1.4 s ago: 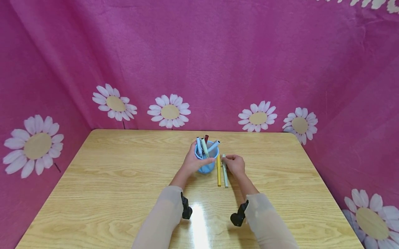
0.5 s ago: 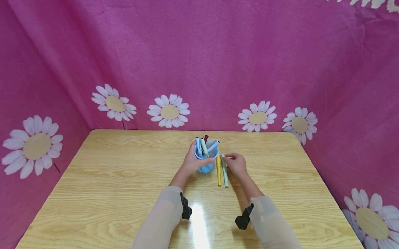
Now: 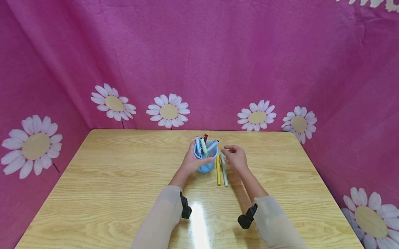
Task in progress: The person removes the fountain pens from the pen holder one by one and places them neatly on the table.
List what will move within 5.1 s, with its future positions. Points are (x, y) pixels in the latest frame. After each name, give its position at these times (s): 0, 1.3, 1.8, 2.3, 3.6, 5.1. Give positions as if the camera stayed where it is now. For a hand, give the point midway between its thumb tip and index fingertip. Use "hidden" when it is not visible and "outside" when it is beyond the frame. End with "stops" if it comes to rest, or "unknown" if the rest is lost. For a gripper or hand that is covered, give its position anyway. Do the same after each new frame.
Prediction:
light blue fountain pen: (211, 147) (210, 148) (209, 148) (210, 147) (216, 139) (226, 138)
right hand: (224, 147) (215, 142) (214, 144) (214, 143) (220, 128) (228, 124)

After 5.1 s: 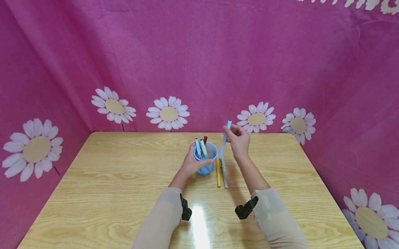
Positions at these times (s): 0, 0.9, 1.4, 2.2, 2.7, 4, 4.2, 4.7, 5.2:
light blue fountain pen: (225, 139) (230, 145) (233, 149) (236, 155) (236, 158) (232, 168) (232, 168) (230, 170) (229, 171)
right hand: (227, 126) (232, 130) (235, 134) (237, 140) (237, 144) (231, 153) (230, 153) (228, 155) (227, 157)

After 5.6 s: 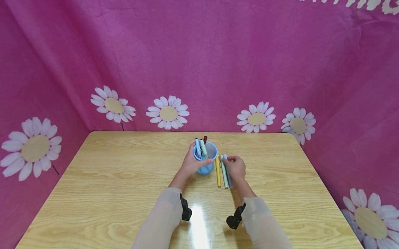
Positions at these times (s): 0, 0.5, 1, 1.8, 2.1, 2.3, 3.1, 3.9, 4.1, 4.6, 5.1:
right hand: (227, 157) (229, 156) (231, 154) (223, 142) (216, 141) (213, 141) (206, 143) (205, 144) (205, 144) (207, 141) (211, 135)

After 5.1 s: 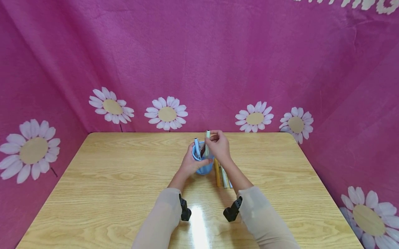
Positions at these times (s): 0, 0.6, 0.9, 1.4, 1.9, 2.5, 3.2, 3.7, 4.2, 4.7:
pale green fountain pen: (207, 145) (210, 142) (212, 139) (215, 138) (220, 139) (226, 142) (231, 147) (234, 154) (234, 157) (234, 160)
right hand: (209, 135) (214, 129) (217, 126) (221, 124) (225, 124) (231, 127) (235, 133) (237, 139) (237, 142) (236, 144)

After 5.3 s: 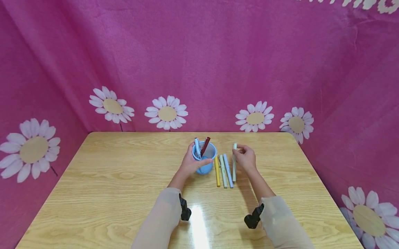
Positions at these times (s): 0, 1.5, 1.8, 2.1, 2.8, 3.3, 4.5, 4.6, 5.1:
pale green fountain pen: (234, 163) (233, 168) stops
right hand: (235, 147) (232, 152) (232, 155) (231, 155) (231, 156) (231, 156) (232, 150) (231, 149) (224, 142)

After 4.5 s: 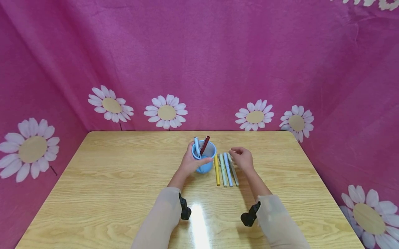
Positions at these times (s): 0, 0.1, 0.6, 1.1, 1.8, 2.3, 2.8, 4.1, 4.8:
dark red fountain pen: (204, 145) (204, 145) (204, 145) (204, 145) (204, 146) (204, 146) (206, 144) (215, 133) (220, 135)
right hand: (232, 149) (230, 148) (224, 141) (216, 136) (209, 138) (207, 139) (210, 137) (222, 121) (227, 119)

